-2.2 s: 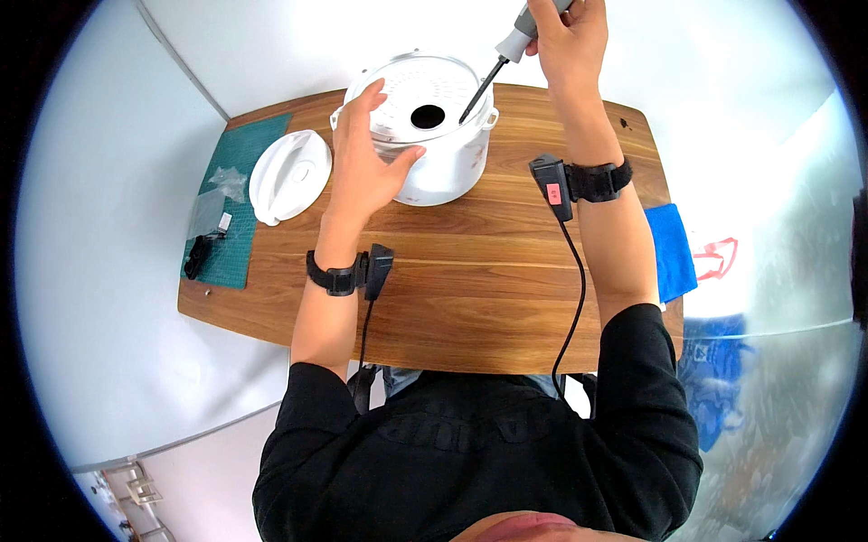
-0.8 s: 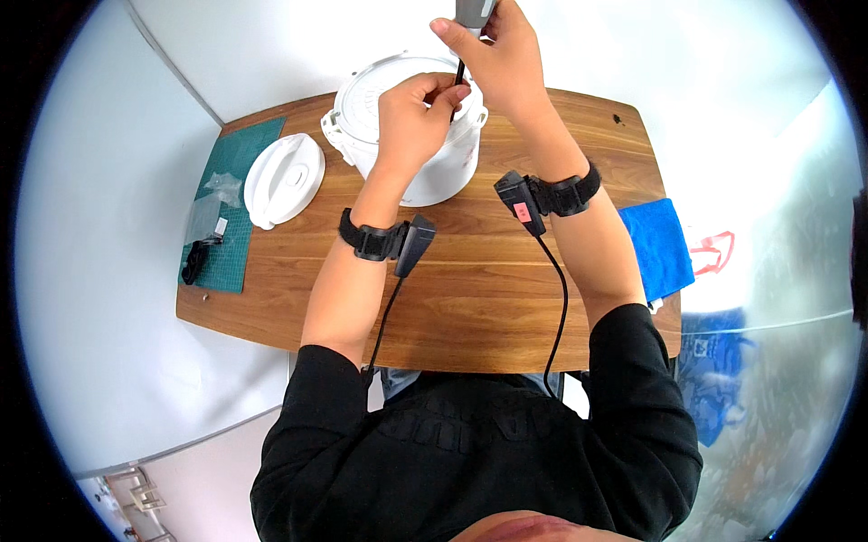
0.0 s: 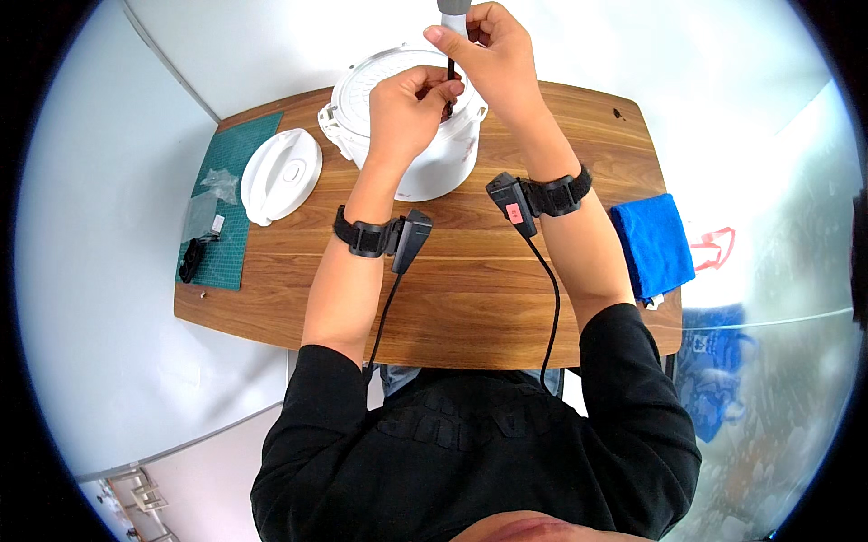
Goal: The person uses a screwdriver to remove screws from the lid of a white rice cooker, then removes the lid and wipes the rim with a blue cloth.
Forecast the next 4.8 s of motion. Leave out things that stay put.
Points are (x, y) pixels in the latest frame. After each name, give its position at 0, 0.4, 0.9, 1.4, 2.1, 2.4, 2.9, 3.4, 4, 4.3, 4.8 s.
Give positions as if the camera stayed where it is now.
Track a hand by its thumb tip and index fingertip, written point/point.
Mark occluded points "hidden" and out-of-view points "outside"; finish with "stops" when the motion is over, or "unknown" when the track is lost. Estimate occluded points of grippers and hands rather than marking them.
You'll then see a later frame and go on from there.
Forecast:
gray-handled screwdriver: (453, 27) (447, 30) (441, 28) (450, 26) (450, 26) (469, 28) (475, 23) (471, 27) (482, 29) (522, 34) (604, 138)
left hand: (456, 83)/(457, 82) (450, 86)/(458, 81) (451, 86)/(454, 84) (452, 87)/(454, 82) (453, 87)/(451, 83) (459, 95)/(454, 91) (462, 98)/(455, 89) (449, 114)/(457, 82) (452, 109)/(455, 91) (476, 115)/(479, 96) (552, 192)/(560, 177)
right hand: (428, 30)/(449, 30) (441, 18)/(424, 22) (441, 23)/(434, 20) (436, 35)/(451, 22) (433, 28)/(445, 15) (427, 30)/(443, 19) (439, 22)/(464, 22) (460, 13)/outside (488, 16)/outside (527, 9)/outside (604, 117)/(614, 109)

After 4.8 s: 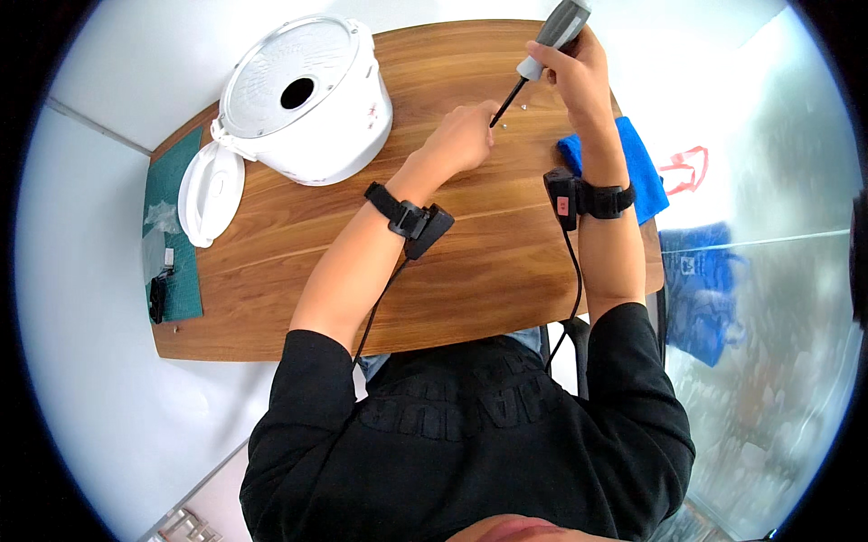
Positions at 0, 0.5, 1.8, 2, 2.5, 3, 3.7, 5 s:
gray-handled screwdriver: (532, 66) (524, 81) (299, 35) (282, 54) (276, 46) (281, 53) (276, 46) (275, 46)
white rice cooker: (306, 103) (306, 103) (282, 128) stops
left hand: (487, 136)/(494, 118) (494, 142)/(498, 122) (274, 155)/(270, 136) (285, 103)/(295, 88) (293, 86)/(304, 81) (303, 77)/(308, 72) (313, 74)/(305, 80) (308, 74)/(310, 74)
right hand: (525, 43)/(539, 33) (513, 50)/(531, 46) outside outside outside (209, 8)/outside (220, 8)/outside (213, 4)/outside

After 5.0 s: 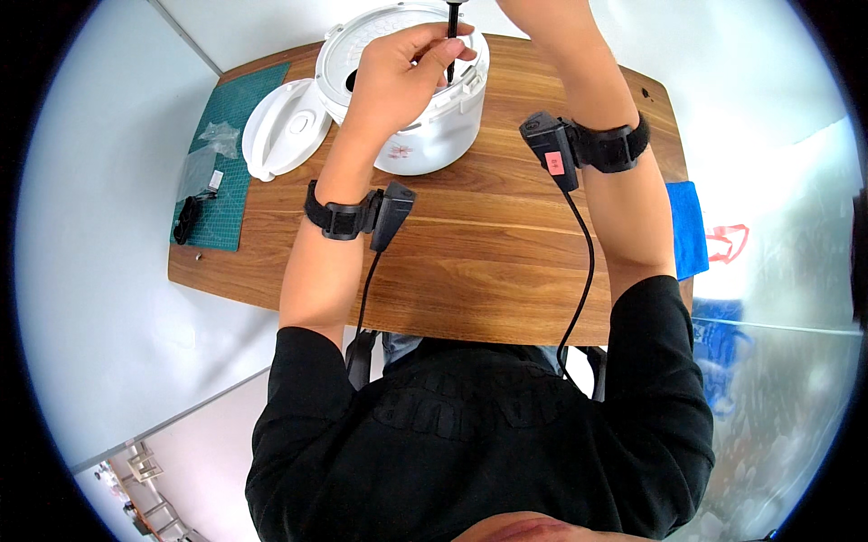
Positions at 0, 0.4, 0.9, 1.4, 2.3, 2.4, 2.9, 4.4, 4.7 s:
gray-handled screwdriver: (454, 8) (459, 14) (458, 25) (458, 31) (469, 34) (510, 42) (640, 108) (563, 96) (541, 96)
left hand: (468, 48)/(465, 48) (468, 49)/(460, 50) (454, 40)/(453, 39) (460, 48)/(450, 44) (463, 78)/(473, 53) (490, 85)/(502, 60) (575, 166)/(583, 149) (477, 89)/(454, 57) (471, 105)/(457, 75)
right hand: outside outside outside outside outside outside (658, 74)/(668, 61) (560, 56)/(575, 37) (538, 53)/(551, 33)

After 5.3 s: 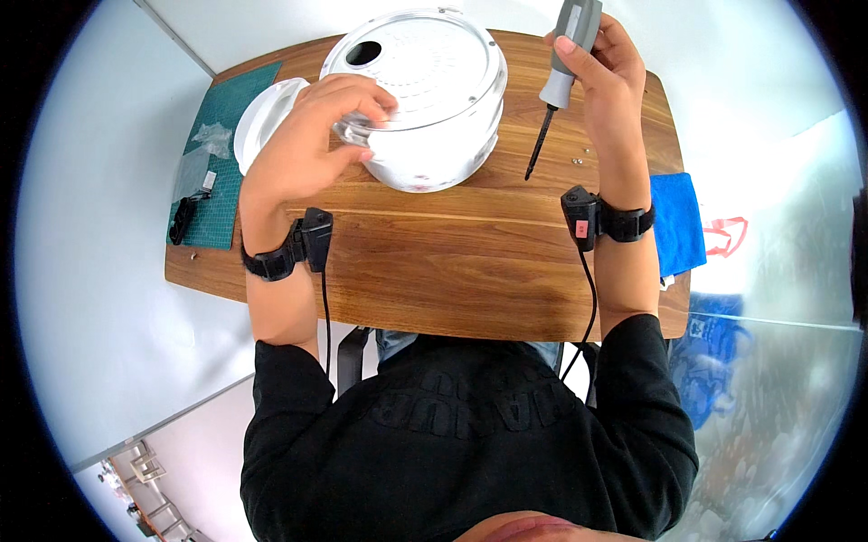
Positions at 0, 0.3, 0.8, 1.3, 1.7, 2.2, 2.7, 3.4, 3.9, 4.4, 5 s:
gray-handled screwdriver: (557, 89) (521, 49) outside outside outside outside outside (462, 2) outside outside outside
left hand: (372, 151)/(382, 121) (468, 125)/(455, 92) (425, 112)/(417, 96) (428, 66)/(438, 50) (442, 66)/(448, 56) (440, 56)/(447, 52) (452, 54)/(460, 48) (452, 62)/(455, 57) (455, 55)/(458, 46) (454, 58)/(453, 53) (459, 68)/(451, 61)
right hand: (556, 35)/(565, 16) outside outside outside outside outside outside outside outside outside outside

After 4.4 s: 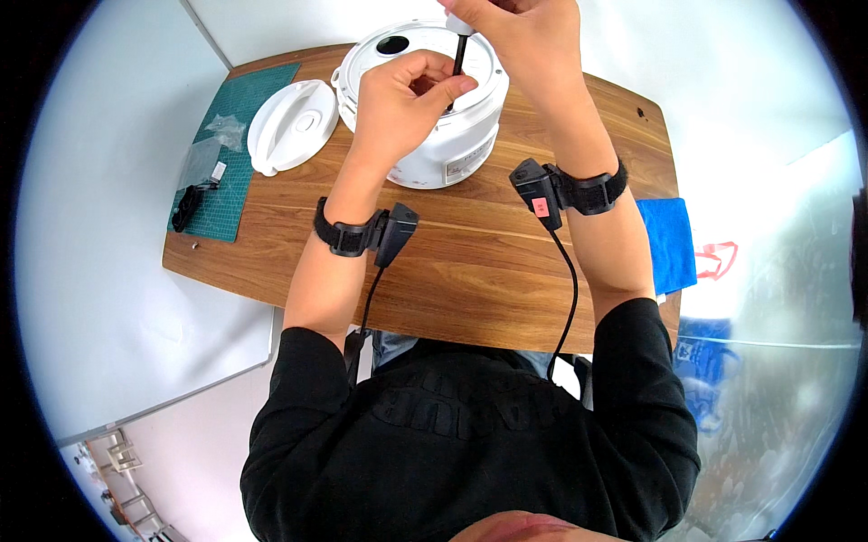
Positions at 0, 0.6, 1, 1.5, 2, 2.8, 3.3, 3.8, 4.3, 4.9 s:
gray-handled screwdriver: (462, 22) (473, 22) (486, 27) (488, 13) (519, 17) (639, 158) (637, 155) (608, 146) (583, 140) (522, 26)
left hand: (468, 79)/(466, 74) (472, 88)/(464, 82) (470, 89)/(466, 83) (458, 106)/(471, 77) (463, 104)/(478, 73) (561, 188)/(571, 177) (569, 190)/(578, 176) (487, 117)/(471, 87) (458, 142)/(465, 110) (437, 107)/(452, 82)
right hand: outside outside outside outside outside (653, 137)/(662, 133) (653, 135)/(662, 129) (624, 120)/(629, 117) (597, 109)/(605, 96) outside

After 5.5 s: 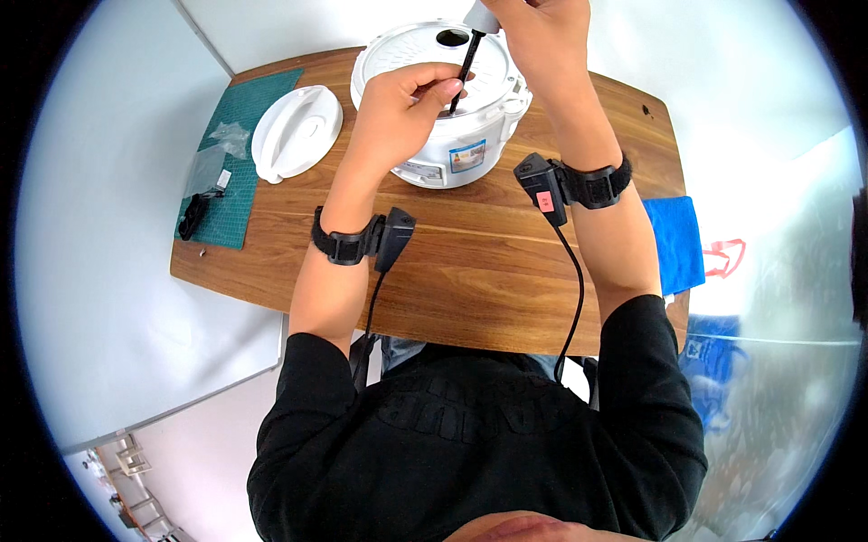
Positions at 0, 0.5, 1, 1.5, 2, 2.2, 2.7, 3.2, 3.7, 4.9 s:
gray-handled screwdriver: (483, 18) (459, 21) (460, 25) (461, 19) (472, 22) (468, 20) stops

